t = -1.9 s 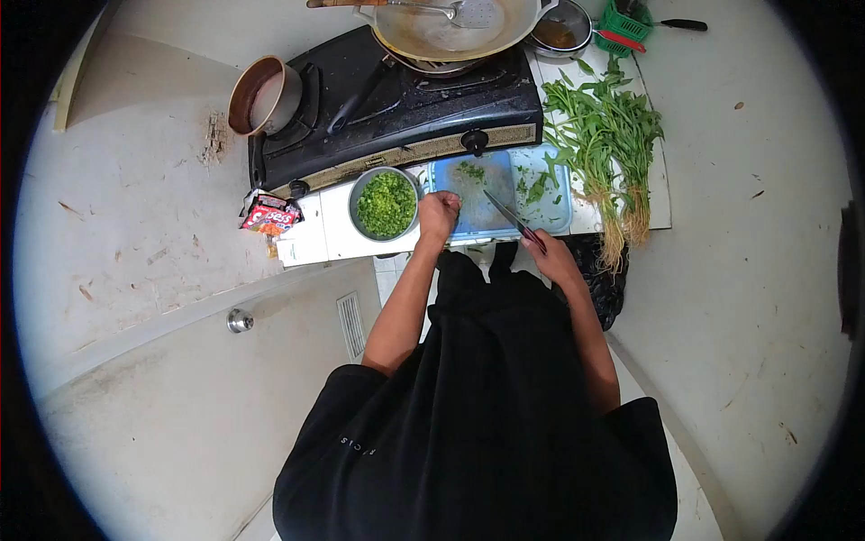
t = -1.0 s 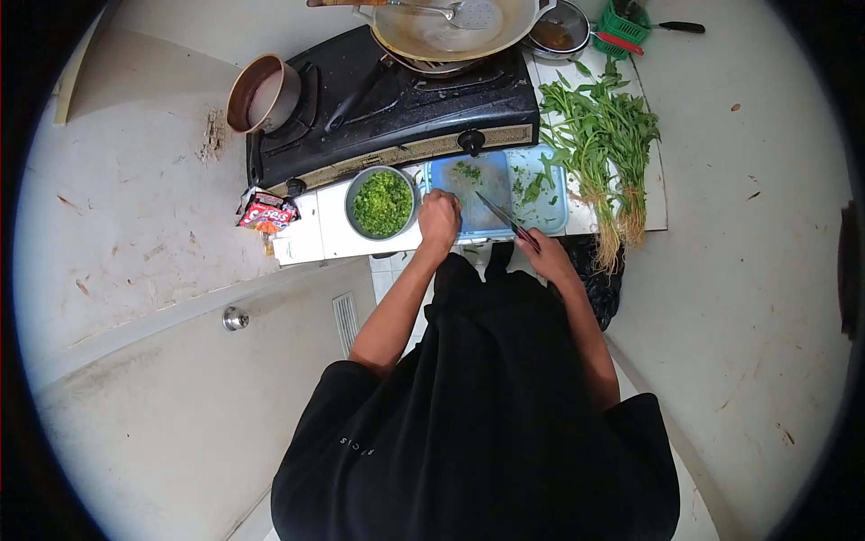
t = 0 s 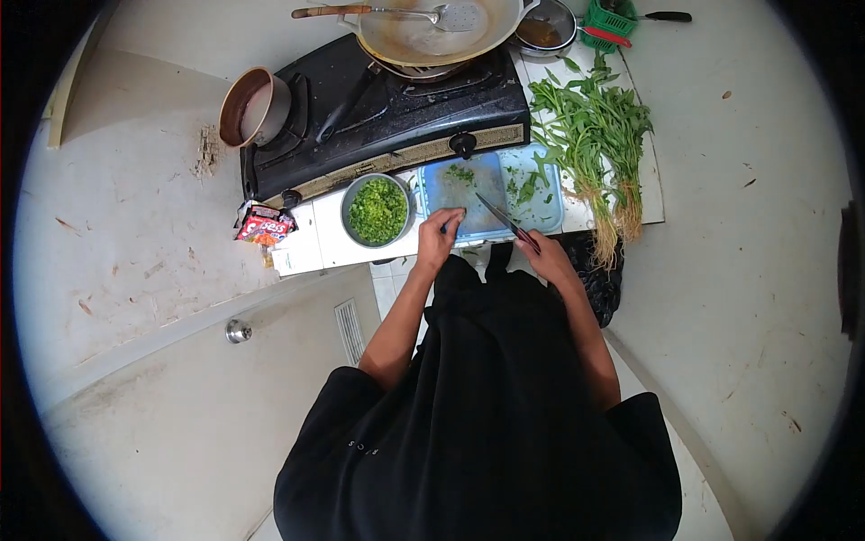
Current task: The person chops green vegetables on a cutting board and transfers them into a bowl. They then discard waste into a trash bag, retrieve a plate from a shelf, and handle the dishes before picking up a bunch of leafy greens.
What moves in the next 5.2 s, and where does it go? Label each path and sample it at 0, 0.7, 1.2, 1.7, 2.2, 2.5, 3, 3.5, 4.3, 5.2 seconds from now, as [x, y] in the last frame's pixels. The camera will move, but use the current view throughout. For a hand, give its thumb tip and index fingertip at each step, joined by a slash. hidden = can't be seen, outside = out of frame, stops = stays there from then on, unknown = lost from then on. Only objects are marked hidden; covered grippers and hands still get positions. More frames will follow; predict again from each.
kitchen knife with dark red handle: [508, 222] [504, 225] [500, 222] [488, 211] [482, 211] [482, 202] [479, 208] [478, 211] [475, 210] [480, 217]
small bunch of green leaves: [453, 219] [454, 217] [454, 205] stops
left hand: [460, 215]/[462, 207] [456, 217]/[454, 210] [455, 204]/[455, 199] [453, 196]/[452, 192] stops
right hand: [519, 239]/[528, 238] [516, 242]/[523, 239] [511, 239]/[519, 237] [497, 227]/[508, 226] [492, 226]/[502, 227] [490, 218]/[499, 218] [485, 222]/[495, 221] stops

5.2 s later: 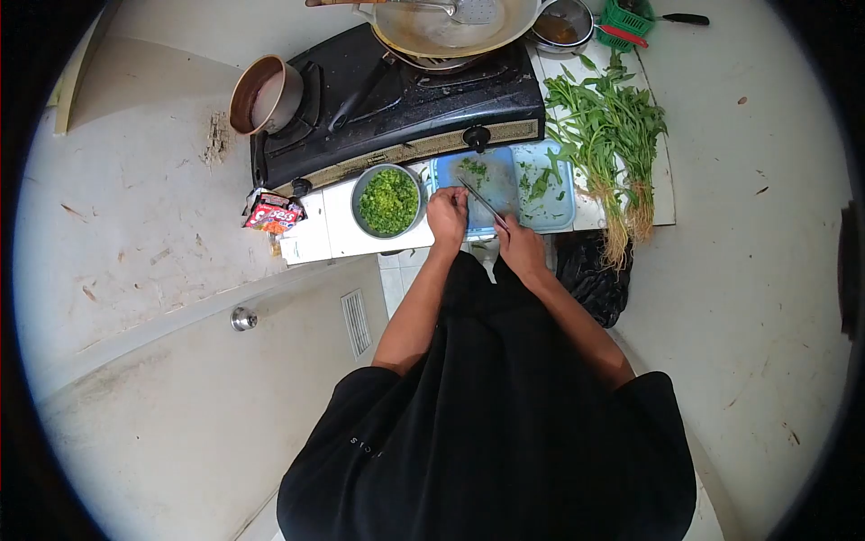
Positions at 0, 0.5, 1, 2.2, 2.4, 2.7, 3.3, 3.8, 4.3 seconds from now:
kitchen knife with dark red handle: [492, 211] [488, 205] [479, 197] [482, 206] stops

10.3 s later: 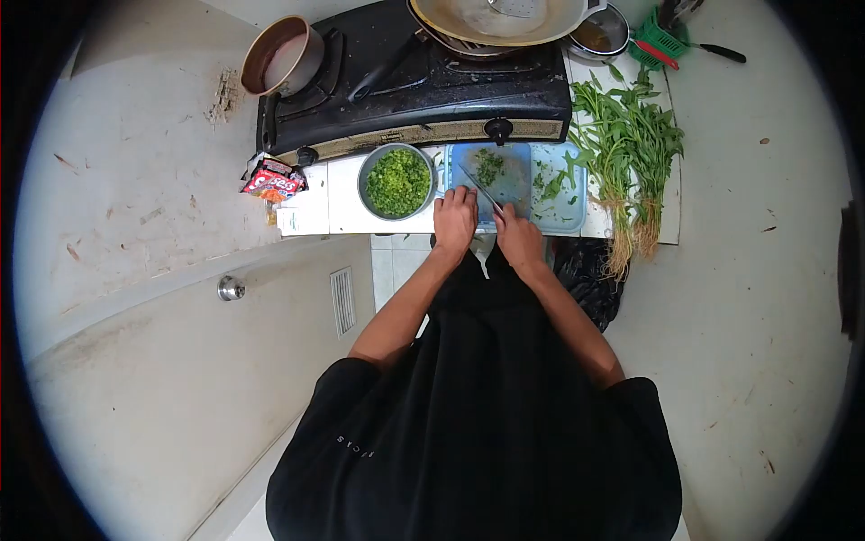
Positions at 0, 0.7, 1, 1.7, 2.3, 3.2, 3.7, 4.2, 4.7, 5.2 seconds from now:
kitchen knife with dark red handle: [488, 197] [498, 193] [515, 186] [596, 223] [600, 228] [598, 232] [586, 218] [547, 212] [537, 215] [537, 220]
handful of loose green leaves: [554, 185] [554, 185] [554, 185] [554, 185] [555, 176] [564, 162] [518, 169] [488, 192] [488, 197] [478, 201]
left hand: [474, 199]/[472, 190] [458, 184]/[461, 176] [479, 177]/[478, 183] [543, 185]/[540, 184] [555, 186]/[546, 177] [566, 166]/[556, 164] [518, 174]/[516, 173] [481, 200]/[482, 182] [480, 195]/[487, 194] [471, 195]/[486, 194]
right hand: [497, 213]/[508, 213] [508, 208]/[518, 207] [521, 207]/[530, 205] [591, 237]/[592, 240] [593, 245]/[595, 249] [592, 251]/[594, 256] [582, 237]/[585, 240] [546, 232]/[554, 233] [533, 235]/[541, 236] [532, 241]/[540, 244]

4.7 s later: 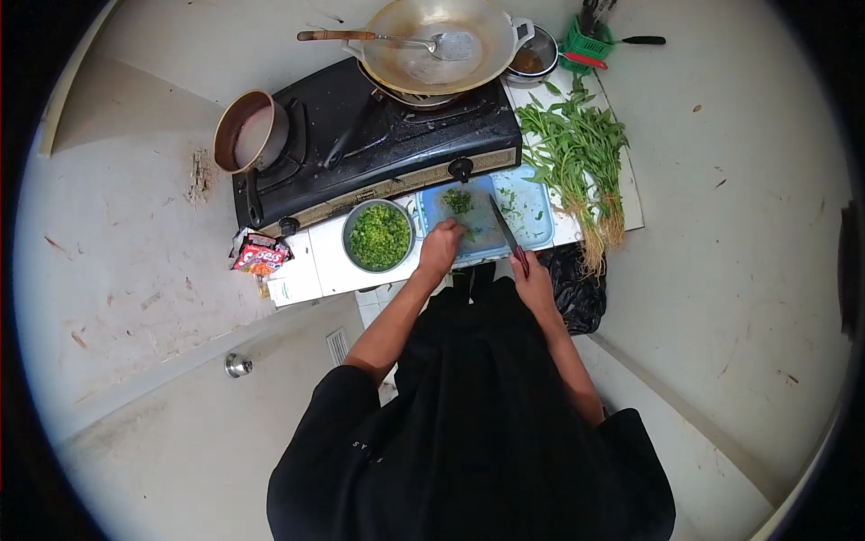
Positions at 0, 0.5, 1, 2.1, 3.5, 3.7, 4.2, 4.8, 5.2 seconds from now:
left hand: [456, 232]/[462, 229] [448, 233]/[461, 229] [460, 223]/[461, 211] [459, 245]/[469, 234] [462, 240]/[466, 233] [461, 237]/[464, 231] [464, 228]/[469, 218] [460, 233]/[463, 226] [454, 231]/[458, 224]

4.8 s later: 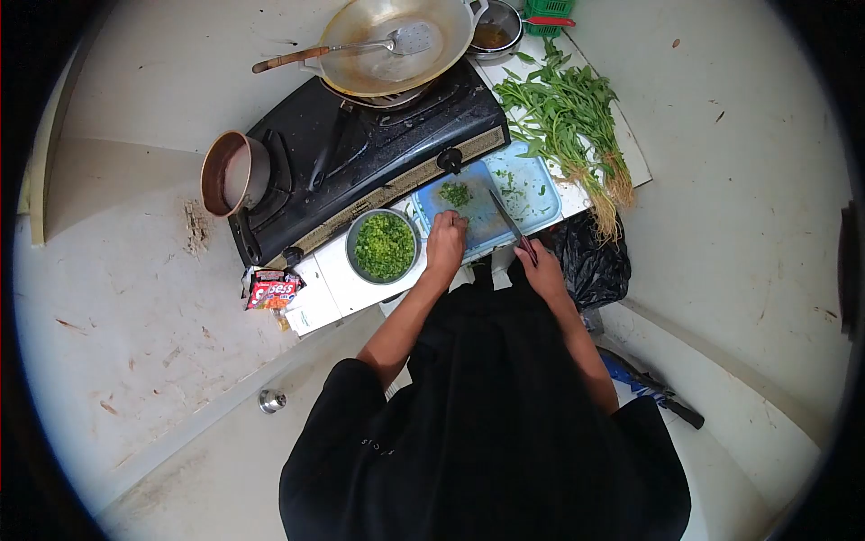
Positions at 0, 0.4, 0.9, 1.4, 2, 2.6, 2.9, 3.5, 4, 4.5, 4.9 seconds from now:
kitchen knife with dark red handle: [514, 227] [506, 232] [486, 245] [487, 243] [483, 248] [474, 241] stops
left hand: [463, 225]/[465, 218] [457, 225]/[459, 217] [452, 229]/[451, 222] stops
right hand: [518, 247]/[526, 242] [512, 250]/[521, 248] [495, 261]/[506, 259] [496, 260]/[506, 258] [492, 263]/[503, 259] [485, 257]/[495, 255] [488, 258]/[498, 256] [484, 255]/[495, 254] stops

